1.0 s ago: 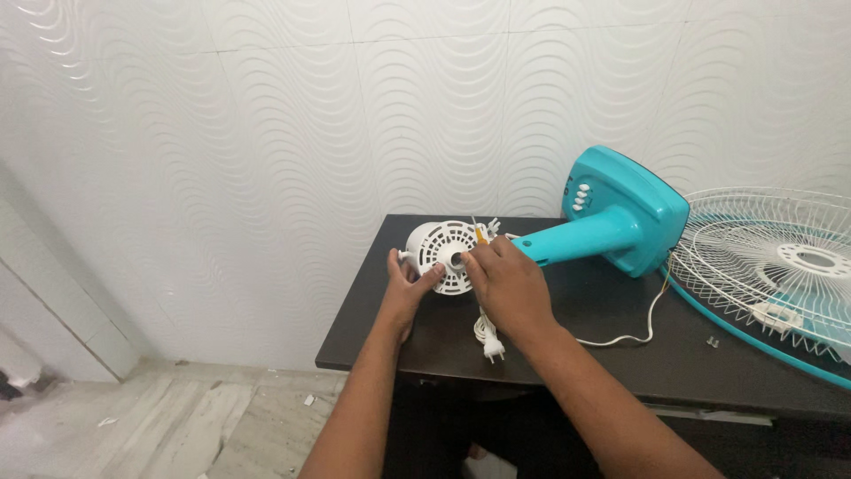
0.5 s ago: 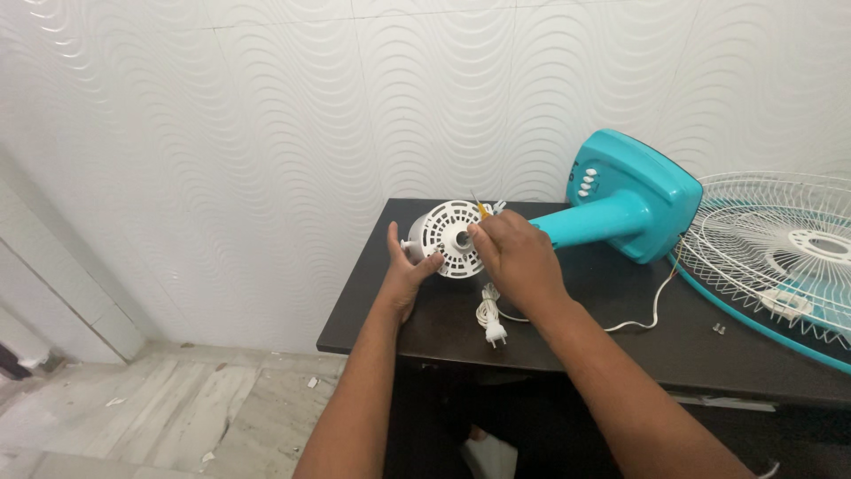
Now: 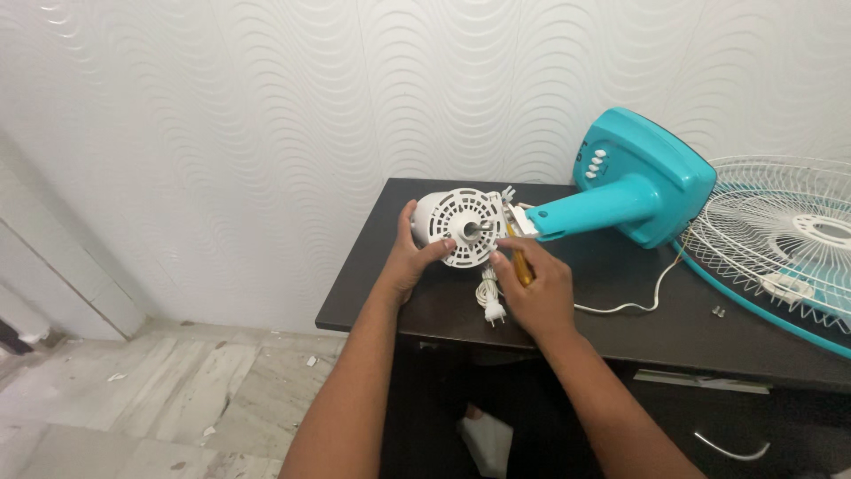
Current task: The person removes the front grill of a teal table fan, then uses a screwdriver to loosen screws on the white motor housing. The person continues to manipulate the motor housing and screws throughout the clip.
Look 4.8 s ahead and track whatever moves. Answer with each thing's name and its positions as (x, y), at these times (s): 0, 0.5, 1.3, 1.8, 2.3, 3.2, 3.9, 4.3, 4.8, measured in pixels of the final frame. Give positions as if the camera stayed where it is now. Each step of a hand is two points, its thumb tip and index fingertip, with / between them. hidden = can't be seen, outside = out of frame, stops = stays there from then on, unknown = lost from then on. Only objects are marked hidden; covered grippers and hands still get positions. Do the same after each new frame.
yellow-handled screwdriver: (519, 258) (520, 269) (500, 273) (501, 284) (507, 281) (491, 286) (506, 285) (513, 278) (521, 283)
white power cord with plug: (491, 303) (491, 303) (491, 303) (491, 303) (491, 303) (491, 303) (502, 274) stops
left hand: (450, 243)/(411, 202) (450, 248)/(416, 200) (450, 251)/(413, 201) (449, 251)/(415, 202) (452, 257)/(415, 202) (458, 263)/(420, 202) stops
right hand: (493, 252)/(501, 240) (512, 264)/(511, 257) (494, 277)/(495, 264) (492, 283)/(491, 273) (499, 277)/(500, 275) (489, 292)/(491, 299) (500, 287)/(508, 266) (501, 282)/(507, 264) (509, 279)/(514, 270)

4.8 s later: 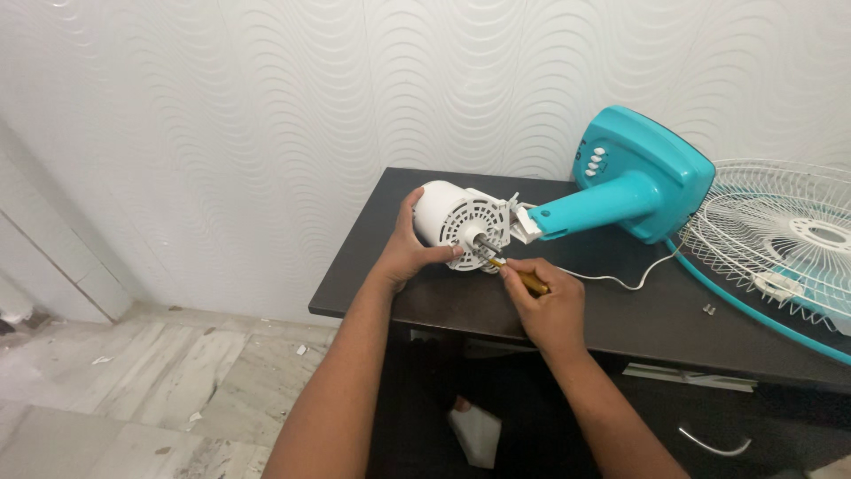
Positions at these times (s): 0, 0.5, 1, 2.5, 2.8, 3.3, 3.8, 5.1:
right hand: (504, 270)/(509, 262) (502, 270)/(507, 271) (502, 269)/(510, 273) (503, 265)/(507, 274) (496, 281)/(500, 271) (497, 281)/(498, 269) (494, 286)/(491, 273) (507, 271)/(505, 276)

